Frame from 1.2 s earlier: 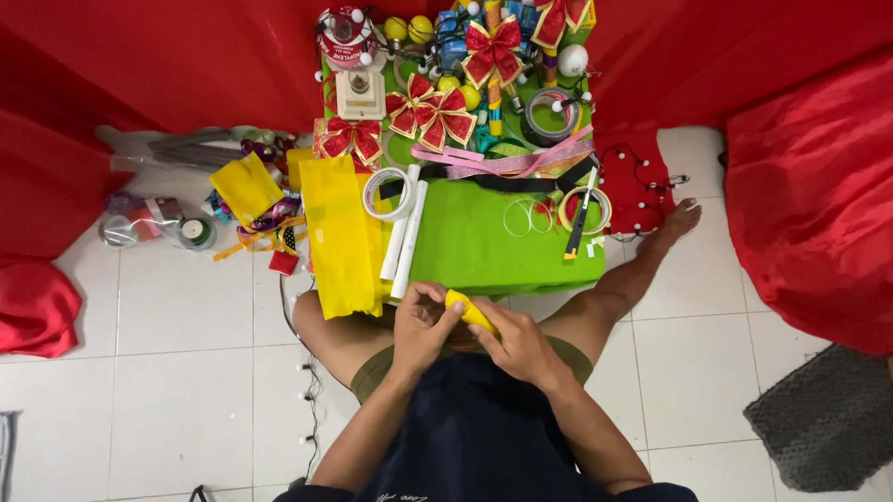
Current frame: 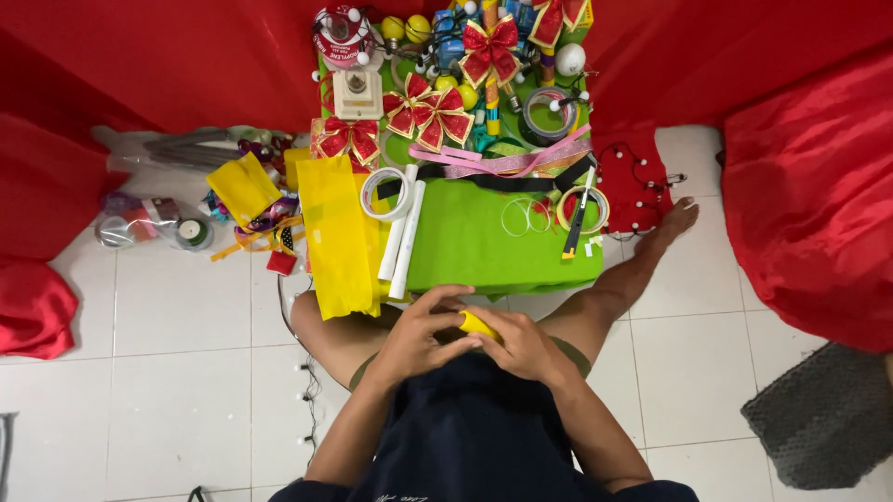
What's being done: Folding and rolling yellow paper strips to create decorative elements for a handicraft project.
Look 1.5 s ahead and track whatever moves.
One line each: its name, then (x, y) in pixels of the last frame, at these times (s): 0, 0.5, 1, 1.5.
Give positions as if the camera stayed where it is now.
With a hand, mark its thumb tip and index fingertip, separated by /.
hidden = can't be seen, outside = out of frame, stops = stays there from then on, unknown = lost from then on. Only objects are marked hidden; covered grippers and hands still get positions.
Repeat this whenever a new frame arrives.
rolled yellow paper tube: (479, 326) (477, 351) (503, 302) (483, 238)
left hand: (481, 341)/(467, 327) (464, 367)/(457, 353) (456, 302)/(460, 283) (486, 263)/(491, 256)
right hand: (475, 333)/(465, 307) (470, 358)/(452, 338) (503, 309)/(488, 283) (509, 215)/(493, 197)

